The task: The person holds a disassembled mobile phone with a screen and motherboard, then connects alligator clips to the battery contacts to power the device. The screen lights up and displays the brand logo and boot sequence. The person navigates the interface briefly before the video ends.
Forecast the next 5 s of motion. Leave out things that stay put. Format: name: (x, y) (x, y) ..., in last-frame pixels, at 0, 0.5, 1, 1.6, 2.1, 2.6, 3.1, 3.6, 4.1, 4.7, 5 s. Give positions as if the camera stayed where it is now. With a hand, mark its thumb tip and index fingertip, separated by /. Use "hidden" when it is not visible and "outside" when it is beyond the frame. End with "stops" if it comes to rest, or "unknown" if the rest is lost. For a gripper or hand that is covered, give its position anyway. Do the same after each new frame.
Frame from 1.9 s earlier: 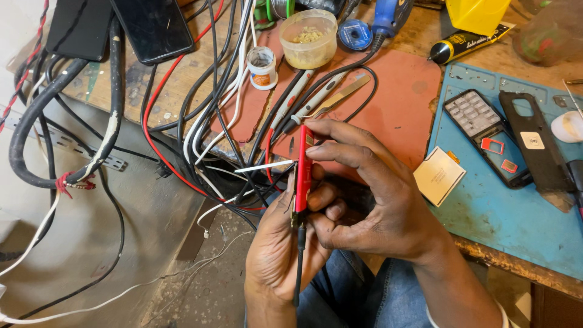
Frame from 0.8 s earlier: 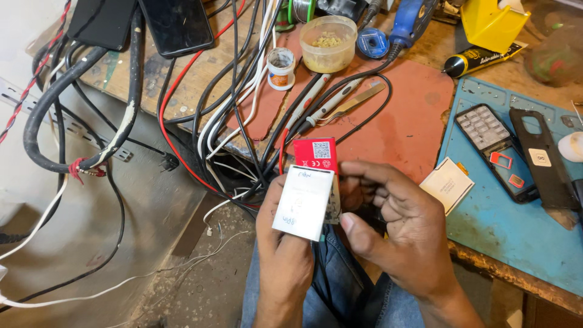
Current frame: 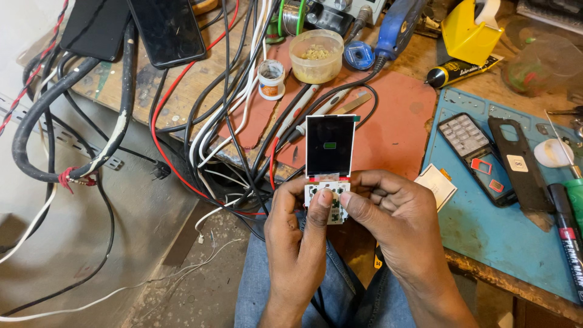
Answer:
disassembled phone with screen, keypad board and red battery: (328, 169) (332, 172) (330, 175) (321, 181) (304, 176) (307, 175) (326, 182) stops
left hand: (325, 194)/(322, 185) (337, 208)/(329, 185) (335, 208)/(328, 189) (332, 218)/(303, 162) (320, 210)/(286, 160) (320, 209)/(284, 159) (338, 215)/(309, 164) stops
right hand: (346, 198)/(343, 181) (353, 199)/(348, 183) (350, 203)/(345, 187) (347, 206)/(341, 189) (335, 238)/(328, 173) (334, 236)/(336, 172) (351, 206)/(340, 192) stops

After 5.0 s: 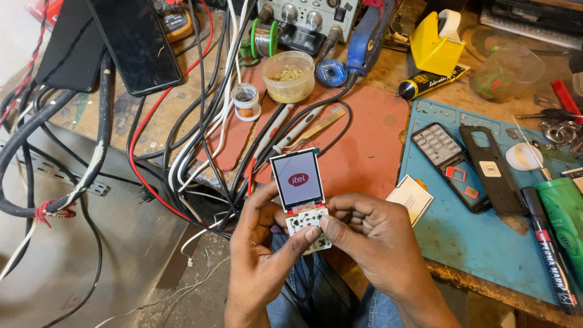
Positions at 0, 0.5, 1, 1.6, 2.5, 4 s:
right hand: (327, 222)/(321, 210) (334, 228)/(326, 217) (333, 230)/(325, 218) (332, 227)/(324, 217) (332, 227)/(326, 217) (327, 233)/(324, 222)

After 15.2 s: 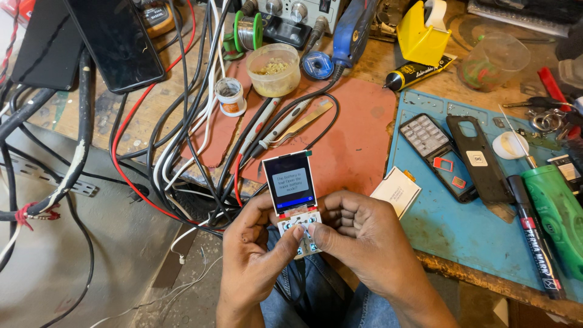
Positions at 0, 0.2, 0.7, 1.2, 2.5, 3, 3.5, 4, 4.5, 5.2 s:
right hand: (311, 228)/(309, 216) (309, 227)/(309, 216) (308, 227)/(309, 216) (309, 224)/(308, 214) (317, 215)/(311, 210) (319, 216)/(311, 212) (319, 216)/(312, 212) (310, 223)/(310, 211) stops

